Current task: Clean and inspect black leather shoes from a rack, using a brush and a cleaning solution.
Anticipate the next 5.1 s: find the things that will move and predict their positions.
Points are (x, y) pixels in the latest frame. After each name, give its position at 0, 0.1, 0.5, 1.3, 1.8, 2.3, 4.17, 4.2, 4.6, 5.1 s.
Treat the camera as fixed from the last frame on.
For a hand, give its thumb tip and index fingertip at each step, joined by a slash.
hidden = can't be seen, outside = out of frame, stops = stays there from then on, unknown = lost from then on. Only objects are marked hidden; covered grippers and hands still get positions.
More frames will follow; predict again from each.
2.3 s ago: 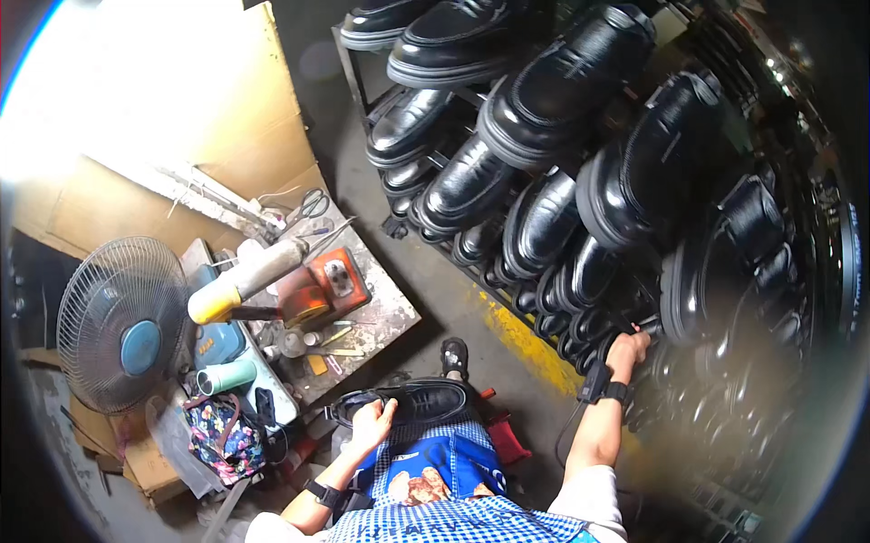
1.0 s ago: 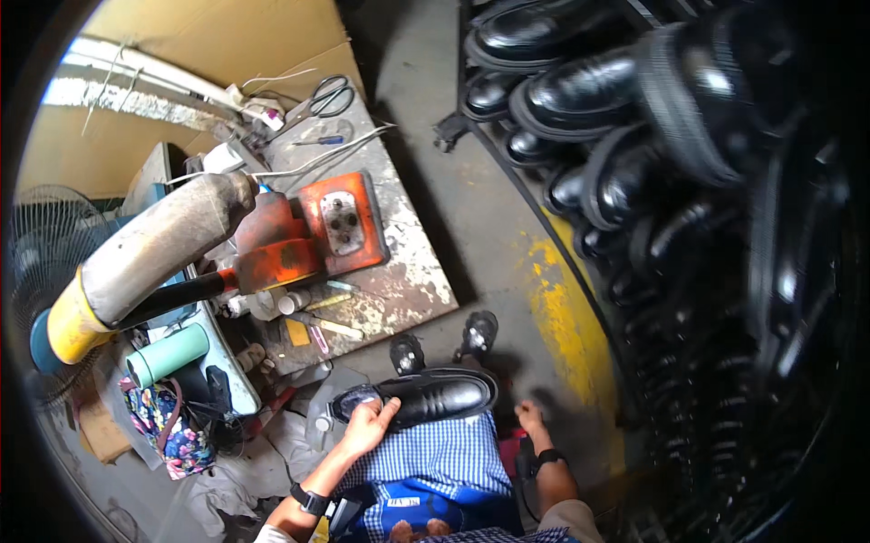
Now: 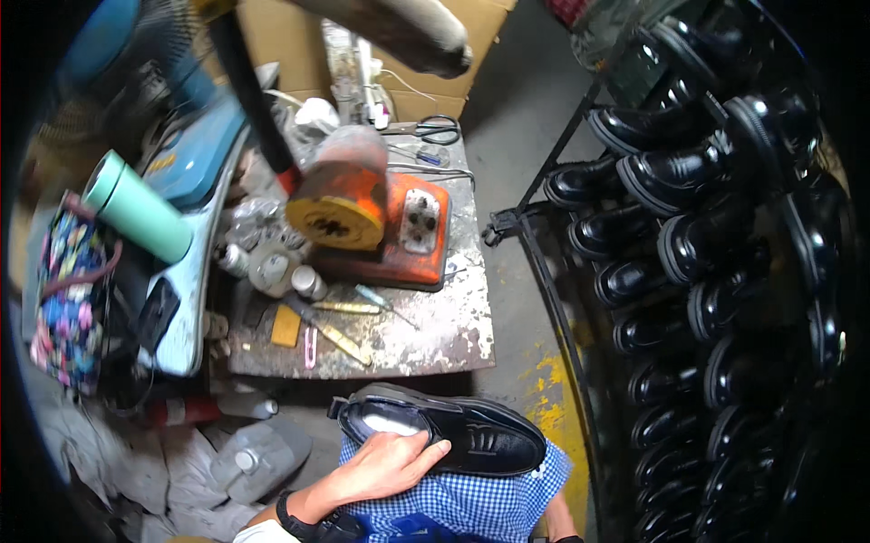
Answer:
black leather shoe: (446, 432) (419, 463) outside (337, 517) (335, 516) (339, 518) (386, 485) (387, 484) (387, 485) (388, 498)
wooden-handled brush: (329, 330) (329, 330) (329, 330) (327, 328) (270, 284) (270, 285) (457, 515) (447, 515) (429, 514) (457, 515)
left hand: (446, 448)/(415, 456) (424, 482)/(397, 487) outside (341, 529)/(351, 540) (331, 526)/(340, 540) (351, 534)/outside (358, 467)/(383, 468) (358, 465)/(383, 466) (360, 471)/(384, 472) (363, 491)/(388, 500)
right hand: (567, 449)/(553, 450) (587, 451)/(571, 457) (586, 447)/(570, 453) (373, 351)/(374, 313) (343, 297)/(332, 273) (310, 272)/(303, 257) (523, 502)/(518, 488) (522, 503)/(517, 489) (505, 506)/(499, 493) (520, 509)/(517, 497)

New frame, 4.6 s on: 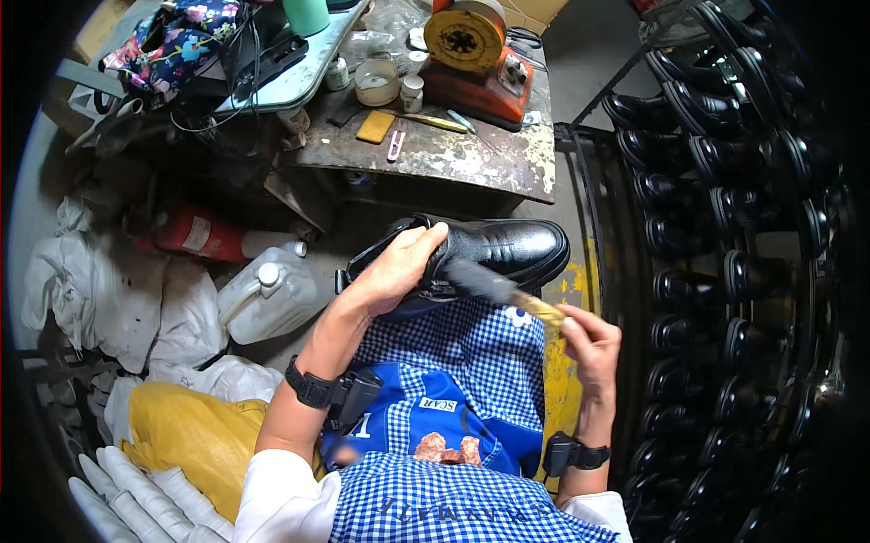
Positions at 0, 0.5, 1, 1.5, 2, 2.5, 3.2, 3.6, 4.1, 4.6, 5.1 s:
black leather shoe: (462, 259) (467, 264) (464, 291) (468, 291) (465, 301) (469, 304) (469, 300) (465, 298) (473, 289) (469, 296) (473, 298)
wooden-handled brush: (506, 292) (528, 307) (530, 318) (531, 318) (540, 285) (579, 278) (563, 257) (527, 268) (589, 225) (529, 265) (576, 264)
left hand: (444, 230)/(461, 247) (445, 247)/(462, 274) (460, 328)/(474, 293) (453, 334)/(465, 338) (461, 357)/(475, 350) (464, 366)/(475, 370) (466, 363)/(478, 365) (462, 365)/(472, 359) (456, 321)/(472, 335) (455, 347)/(470, 348) (459, 355)/(469, 354)
right hand: (564, 324)/(560, 308) (574, 337)/(571, 324) (593, 348)/(586, 333) (598, 346)/(592, 336) (621, 306)/(611, 299) (659, 283)/(647, 279) (649, 267)/(636, 263) (607, 280)/(599, 273) (659, 253)/(645, 246) (604, 271)/(596, 268) (643, 263)/(629, 264)

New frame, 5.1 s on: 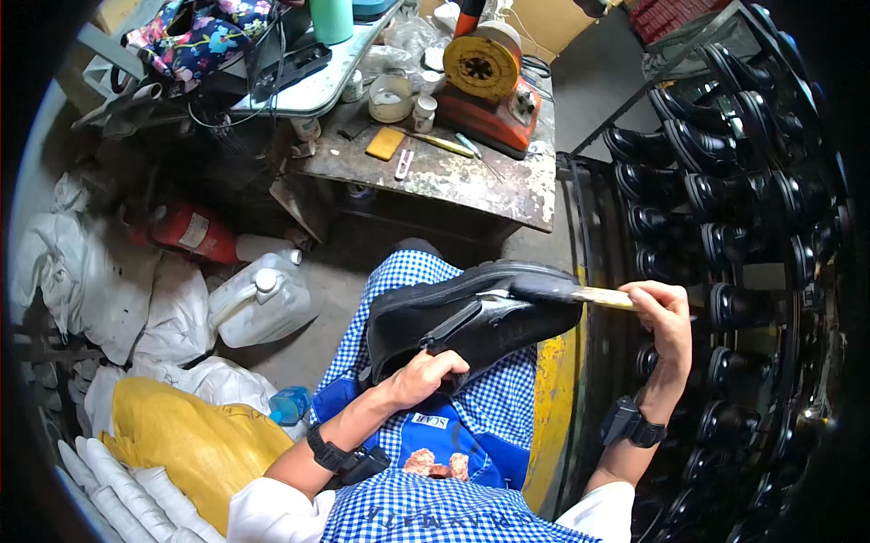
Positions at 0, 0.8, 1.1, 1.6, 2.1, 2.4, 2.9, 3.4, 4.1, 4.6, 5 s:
black leather shoe: (469, 319) (469, 319) (469, 321) (470, 306) (476, 294) (473, 300) (461, 295) (470, 309) hidden hidden hidden
wooden-handled brush: (574, 293) (542, 297) (553, 302) (598, 274) (533, 348) (586, 214) (489, 188) stops
left hand: (453, 373)/(463, 373) (450, 369)/(458, 371) (449, 368)/(457, 372) (446, 299)/(470, 302) (444, 263)/(471, 271) (449, 275)/(473, 282) (429, 276)/(451, 280) (424, 290)/(438, 297) (574, 330)/(567, 340) (540, 331)/(530, 324) (525, 326)/(522, 319)
right hand: (632, 293)/(619, 293) (604, 300)/(595, 298) (612, 295)/(603, 296) (649, 301)/(636, 295) (589, 355)/(579, 350) (610, 260)/(601, 246) (524, 200)/(518, 191) (532, 315)/(535, 276) unknown

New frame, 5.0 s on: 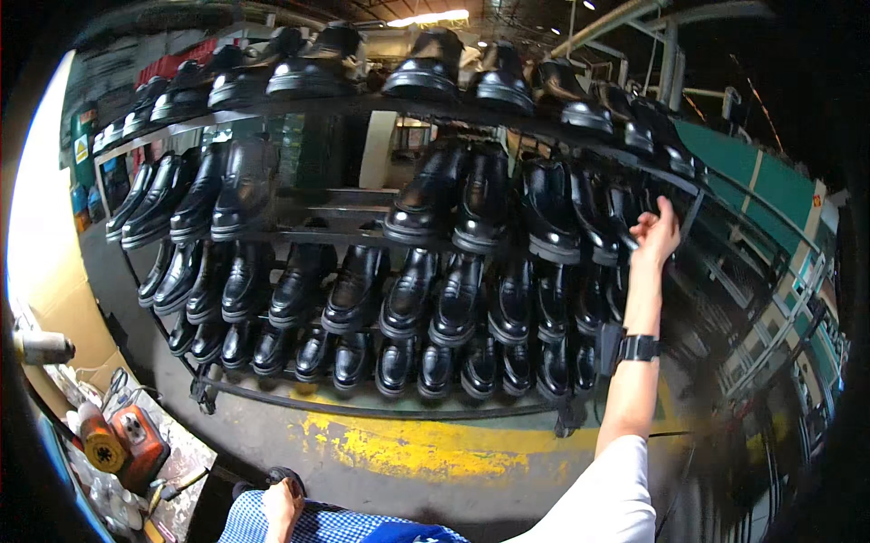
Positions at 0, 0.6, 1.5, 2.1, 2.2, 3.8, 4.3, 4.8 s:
black leather shoe: (593, 210) (593, 210) (593, 210) (593, 210) (593, 210) (590, 214) (594, 241) (498, 266)
black leather shoe: (625, 210) (625, 210) (625, 223) (636, 229) (634, 229) (635, 225) hidden hidden
left hand: (294, 492)/(290, 492) (277, 483)/(269, 490) (276, 486)/(267, 494) (280, 491)/(273, 496) (280, 491)/(272, 497) (290, 484)/(285, 489) (294, 482)/(289, 487) (297, 484)/(293, 488)
right hand: (663, 196)/(657, 201) (645, 286)/(644, 284) (645, 240)/(640, 253) (678, 248)/(665, 266) (676, 244)/(664, 262) (617, 236)/(608, 242) (635, 276)/(626, 279) (514, 389)/(540, 361)

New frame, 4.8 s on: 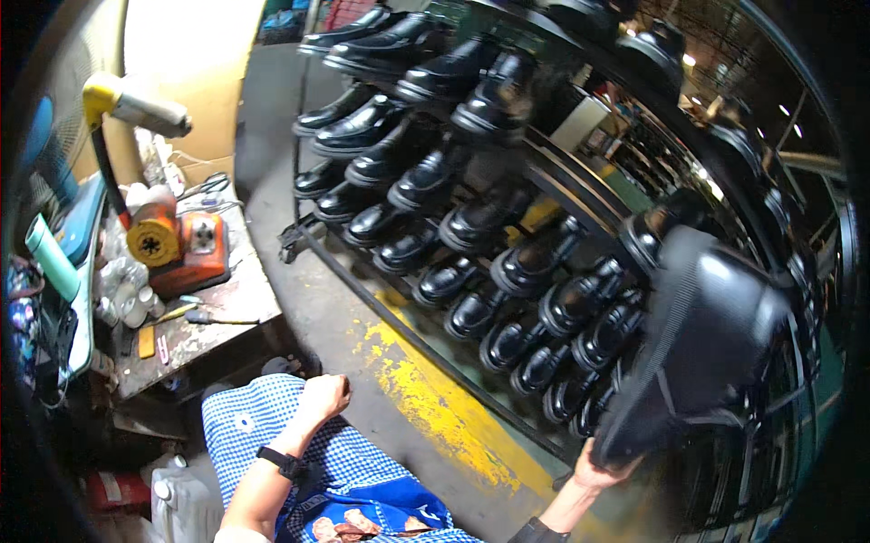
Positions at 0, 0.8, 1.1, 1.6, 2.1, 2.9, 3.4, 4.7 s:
black leather shoe: (693, 346) (296, 206) (266, 173) (257, 158) (288, 240) (297, 346) (305, 363) (331, 355)
left hand: (348, 389)/(340, 389) (368, 392)/(368, 391) (362, 391)/(358, 400) (355, 391)/(353, 398) (305, 363)/(314, 356) (250, 372)/(261, 377) (268, 378)/(264, 370) (208, 368)/(218, 383)
right hand: (608, 444)/(638, 434) (308, 218)/(336, 197) (275, 179)/(304, 157) (257, 152)/(290, 135) (311, 272)/(339, 242) (348, 390)/(372, 355) (363, 394)/(361, 380) (393, 410)/(372, 411)

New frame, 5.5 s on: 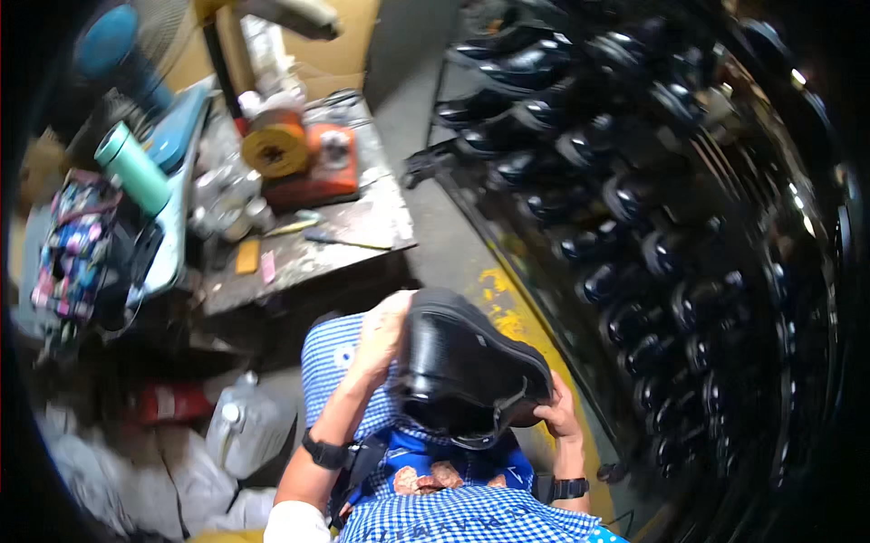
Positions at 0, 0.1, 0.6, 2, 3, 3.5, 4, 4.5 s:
black leather shoe: (469, 369) (488, 343) (766, 470) (800, 387) (800, 387) (800, 387) (800, 387) hidden
left hand: (407, 296)/(420, 293) (390, 295)/(409, 287) (448, 332)/(448, 323) (429, 339)/(435, 325) (450, 345)/(455, 332) (457, 345)/(460, 334) (466, 346)/(469, 336) (467, 349)/(468, 338)
right hand: (535, 413)/(539, 362) (554, 400)/(555, 363) (733, 505)/(733, 512) (765, 349)/(790, 343) (764, 290)/(798, 276) (752, 281)/(781, 267) (750, 288)/(781, 274) (750, 284)/(782, 277)

